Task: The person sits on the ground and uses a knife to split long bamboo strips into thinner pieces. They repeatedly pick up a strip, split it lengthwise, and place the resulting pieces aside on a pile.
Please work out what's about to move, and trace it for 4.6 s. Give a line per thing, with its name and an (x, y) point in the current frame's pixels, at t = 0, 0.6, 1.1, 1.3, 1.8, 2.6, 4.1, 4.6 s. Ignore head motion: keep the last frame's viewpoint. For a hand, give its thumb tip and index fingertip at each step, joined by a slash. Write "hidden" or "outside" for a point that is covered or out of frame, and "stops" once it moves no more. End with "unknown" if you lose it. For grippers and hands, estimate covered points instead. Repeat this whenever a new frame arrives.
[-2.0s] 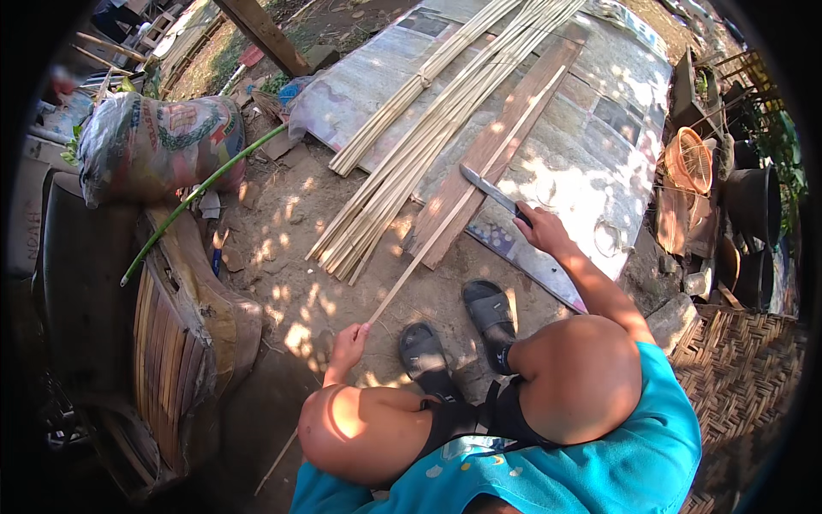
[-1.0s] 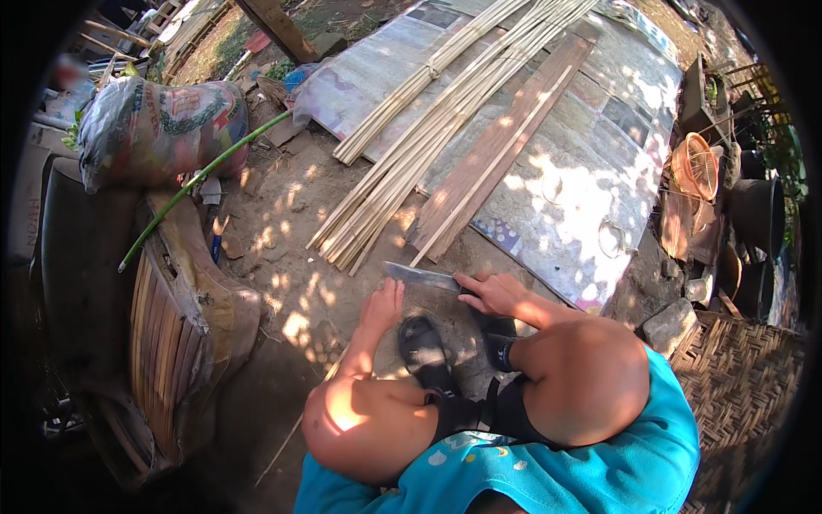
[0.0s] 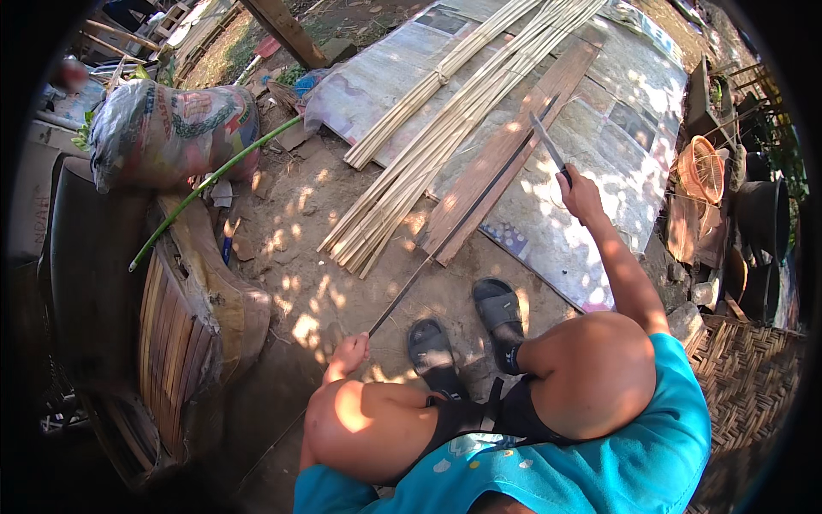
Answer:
knife with black handle: (552, 150) (518, 181) (455, 262) (524, 183) (529, 176) (466, 235) (506, 199) (500, 199)
long thin bamboo strip: (416, 276) (414, 272) (405, 286) (400, 293) (377, 312) (389, 300) (336, 355) (336, 355)
left hand: (365, 333)/(366, 350) (373, 321)/(372, 333) (382, 306)/(381, 321) (367, 322)/(363, 335) (349, 346)/(343, 361) (393, 298)/(392, 308) (364, 198)/(359, 192) (376, 169)/(370, 164)
right hand: (550, 180)/(557, 174) (530, 206)/(537, 197) (503, 235)/(503, 219) (536, 208)/(541, 197) (544, 204)/(549, 193) (507, 231)/(509, 218) (514, 228)/(518, 216) (513, 227)/(518, 214)

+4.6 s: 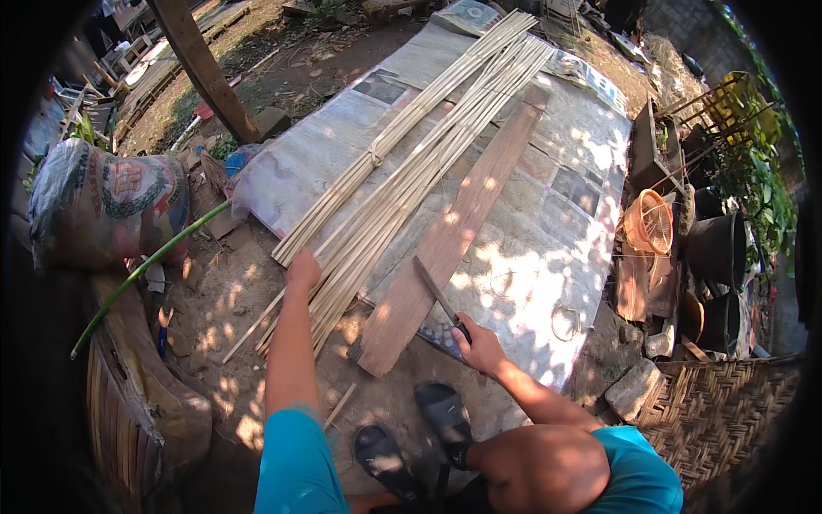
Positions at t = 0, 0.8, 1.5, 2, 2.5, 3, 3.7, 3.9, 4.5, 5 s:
knife with black handle: (442, 299) (412, 305) (361, 451) (403, 313) (380, 356) (402, 296) (442, 302) (409, 329) (517, 243) (466, 266)
long thin bamboo strip: (379, 190) (462, 224) (446, 231) (455, 225) (454, 230) (449, 230) (451, 237) (450, 230) (452, 248) (439, 265)
left hand: (313, 261)/(307, 255) (449, 249)/(447, 255) (443, 239)/(441, 241) (452, 234)/(441, 233) (451, 236)/(447, 240) (451, 238)/(442, 247) (365, 372)/(348, 384) (364, 373)/(366, 381) (344, 409)/(337, 413) (338, 403)/(338, 411)
right hand: (456, 330)/(461, 313) (451, 357)/(446, 350) (428, 409)/(417, 384) (427, 372)/(424, 364) (418, 390)/(414, 362) (422, 369)/(418, 358) (474, 335)/(472, 308) (438, 357)/(441, 335) (518, 268)/(527, 266) (476, 292)/(486, 282)

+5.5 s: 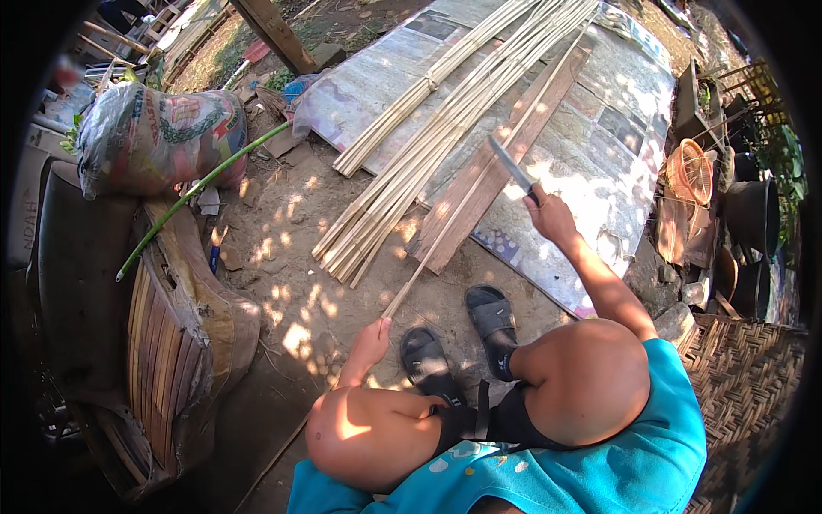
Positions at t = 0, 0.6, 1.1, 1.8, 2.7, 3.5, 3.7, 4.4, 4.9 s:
knife with black handle: (515, 171) (557, 166) (568, 158) (430, 285) (549, 161) (426, 291) (463, 237) (467, 231) (497, 195)
long thin bamboo strip: (488, 164) (468, 201) (483, 184) (456, 204) (482, 197) (451, 217) (449, 223) (437, 243) (433, 251)
left hand: (388, 317)/(383, 328) (340, 364)/(340, 375) (388, 310)/(381, 320) (384, 326)/(378, 334) (359, 343)/(356, 347) (389, 298)/(386, 307) (396, 294)/(393, 304) (394, 308)/(384, 311) (362, 340)/(359, 353)
right hand: (525, 199)/(534, 195) (559, 188)/(564, 189) (566, 180)/(573, 179) (463, 302)/(458, 283) (554, 183)/(561, 183) (469, 283)/(471, 268) (484, 265)/(486, 245) (491, 255)/(495, 239) (512, 220)/(518, 211)

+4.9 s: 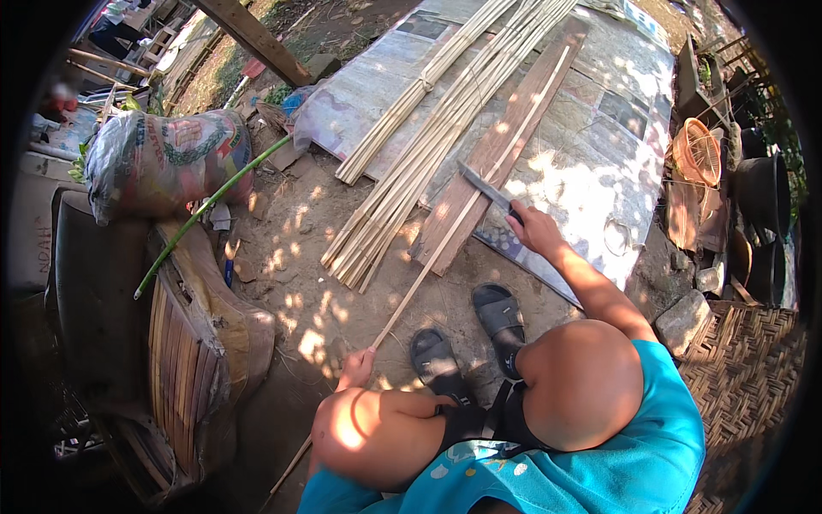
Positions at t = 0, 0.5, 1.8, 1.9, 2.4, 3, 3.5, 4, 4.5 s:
knife with black handle: (493, 194) (506, 189) (497, 176) (435, 271) (445, 260) (502, 189) (458, 239) (481, 221) (455, 250)
long thin bamboo strip: (437, 253) (435, 260) (421, 273) (407, 290) (409, 289) (409, 298) (405, 299) (403, 305) (408, 294)
left hand: (373, 344)/(371, 357) (385, 335)/(380, 344) (389, 328)/(391, 337) (402, 307)/(399, 313) (395, 307)/(395, 323) (382, 336)/(381, 350) (402, 302)/(405, 316) (407, 304)/(402, 308) (412, 292)/(412, 305)
right hand: (510, 217)/(515, 208) (520, 213)/(526, 206) (515, 204)/(521, 193) (465, 291)/(463, 274) (486, 248)/(490, 233) (515, 223)/(520, 211) (490, 247)/(492, 232) (501, 249)/(504, 232) (480, 272)/(481, 255)

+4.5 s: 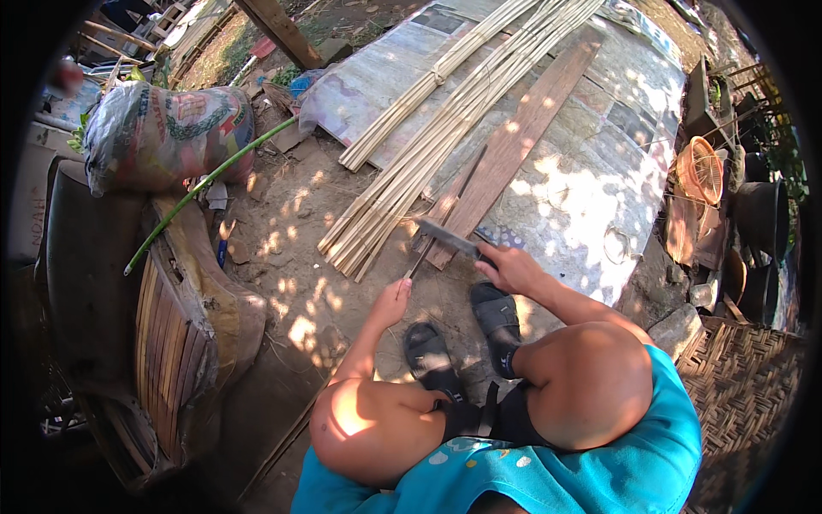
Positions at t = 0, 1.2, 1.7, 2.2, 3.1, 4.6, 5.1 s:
knife with black handle: (457, 243) (434, 274) (521, 185) (520, 188) (522, 188) (440, 264) (461, 202)
long thin bamboo strip: (405, 284) (393, 291) (356, 344) (366, 342) (331, 356) stops
left hand: (409, 283)/(407, 296) (404, 284)/(400, 296) (357, 342)/(358, 353) (368, 336)/(366, 349) (298, 332)/(290, 329) (501, 154)/(500, 159) (497, 151)/(497, 153)
right hand: (482, 267)/(484, 250) (472, 274)/(475, 258) (530, 213)/(537, 205) (529, 210)/(534, 200) (528, 211)/(533, 201) (492, 301)/(482, 296) (481, 264)/(477, 269)

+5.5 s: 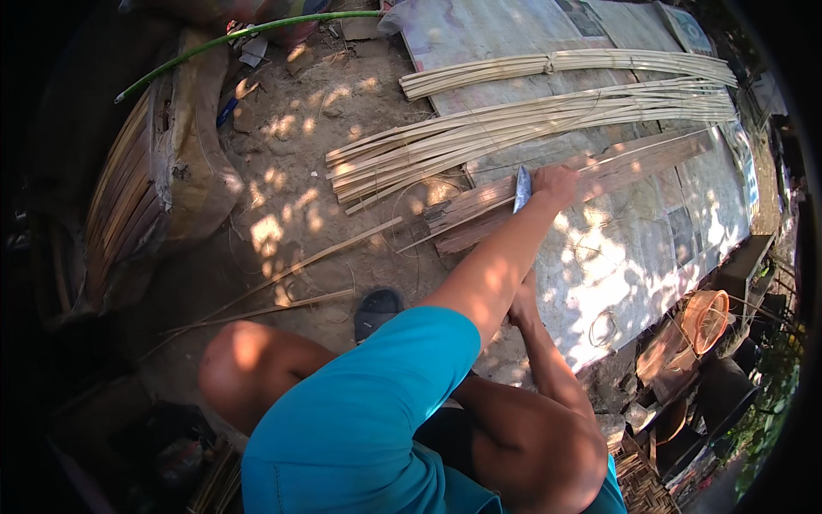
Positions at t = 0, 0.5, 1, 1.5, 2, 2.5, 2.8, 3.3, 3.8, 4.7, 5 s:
knife with black handle: (521, 194) (349, 332) (454, 228) (456, 227) (494, 248) (457, 237) (493, 231) (613, 228) (611, 214) (503, 227) (623, 232)
long thin bamboo strip: (575, 171) (578, 170) (579, 174) (583, 172) (566, 170) (572, 181) (572, 175) (550, 196) (554, 188) (548, 194) (534, 197)
left hand: (579, 174)/(567, 175) (577, 177)/(567, 177) (580, 182)/(568, 180) (579, 179)/(563, 179) (538, 179)/(527, 168) (407, 247)/(399, 254) (372, 249)/(364, 260) (370, 262)/(360, 265) (379, 260)/(371, 265) (334, 271)/(323, 276) (331, 267)/(319, 271)
right hand: (492, 267)/(492, 261) (448, 301)/(446, 290) (470, 275)/(480, 260) (474, 277)/(478, 259) (479, 274)/(482, 272) (511, 261)/(526, 249) (553, 244)/(563, 240) (575, 251)/(583, 251) (592, 245)/(597, 247) (530, 256)/(540, 246) (592, 254)/(600, 252)

